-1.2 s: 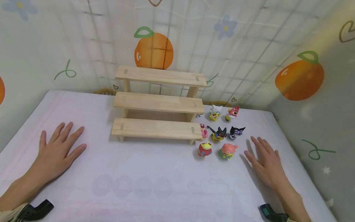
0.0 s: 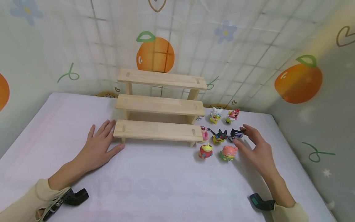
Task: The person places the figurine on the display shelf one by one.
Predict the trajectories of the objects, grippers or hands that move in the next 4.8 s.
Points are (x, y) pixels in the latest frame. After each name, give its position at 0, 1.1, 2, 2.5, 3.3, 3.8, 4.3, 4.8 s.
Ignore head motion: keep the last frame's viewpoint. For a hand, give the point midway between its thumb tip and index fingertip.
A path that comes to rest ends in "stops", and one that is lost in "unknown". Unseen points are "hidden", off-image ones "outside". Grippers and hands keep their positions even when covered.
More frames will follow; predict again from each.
purple figurine with black ears: (236, 135) (236, 135) (242, 132) (237, 122) (216, 109) (200, 104) (199, 104) (182, 103)
right hand: (246, 132) (244, 133) (248, 130) (243, 120) (223, 108) (209, 104) (210, 104) (193, 105)

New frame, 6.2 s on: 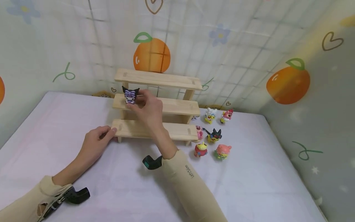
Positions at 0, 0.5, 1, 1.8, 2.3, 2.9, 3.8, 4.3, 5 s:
purple figurine with black ears: (130, 96) (123, 95) stops
right hand: (145, 100) (138, 99) (144, 102) (185, 104) (226, 104) (255, 108) (237, 115) stops

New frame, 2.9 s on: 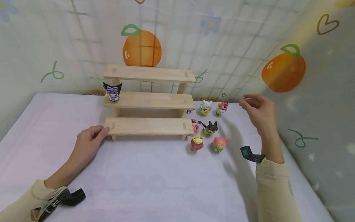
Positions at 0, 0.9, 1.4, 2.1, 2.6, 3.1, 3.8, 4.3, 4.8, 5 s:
pink bear figurine: (222, 108) (223, 108) (222, 108) (223, 107) (227, 101) (223, 98) (212, 94) (197, 95) (194, 96) (193, 96)
right hand: (251, 99) (233, 107) (231, 108) (232, 108) (236, 103) (232, 100) (220, 97) (207, 98) (204, 99) (203, 99)

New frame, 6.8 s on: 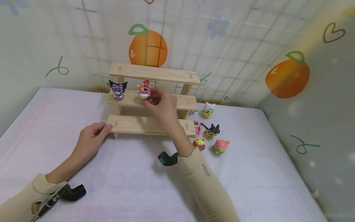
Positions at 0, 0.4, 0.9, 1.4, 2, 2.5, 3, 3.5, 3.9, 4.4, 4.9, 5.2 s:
Pikachu figurine with black hood: (212, 130) (212, 130) (212, 130) (212, 130) (212, 130) (212, 130) (212, 130) (212, 130) (212, 130) (214, 128) (217, 119) (219, 116)
right hand: (158, 97) (154, 96) (154, 98) (169, 100) (201, 100) (228, 107) (226, 118) (224, 126) (223, 130) (224, 129) (227, 121) (228, 119)

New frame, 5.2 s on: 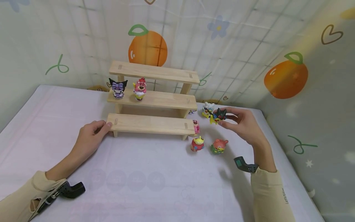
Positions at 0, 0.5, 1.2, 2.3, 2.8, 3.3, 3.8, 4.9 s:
Pikachu figurine with black hood: (217, 115) (211, 106) (196, 101) (175, 98) (165, 94) stops
right hand: (227, 118) (221, 109) (206, 102) (184, 100) (174, 97) (175, 98) (192, 99) (227, 105)

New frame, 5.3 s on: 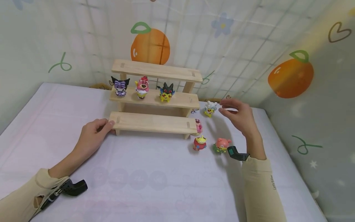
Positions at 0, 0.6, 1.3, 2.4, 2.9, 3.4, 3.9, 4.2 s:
Pikachu figurine with white hood: (210, 109) (210, 109) (210, 109) (211, 108) (218, 100) (214, 97) (198, 96) (197, 95)
green figurine with pink hood: (222, 146) (222, 146) (217, 136) stops
right hand: (229, 106) (226, 107) (224, 108) (219, 109) (226, 103) (222, 100) (209, 99) (207, 99)

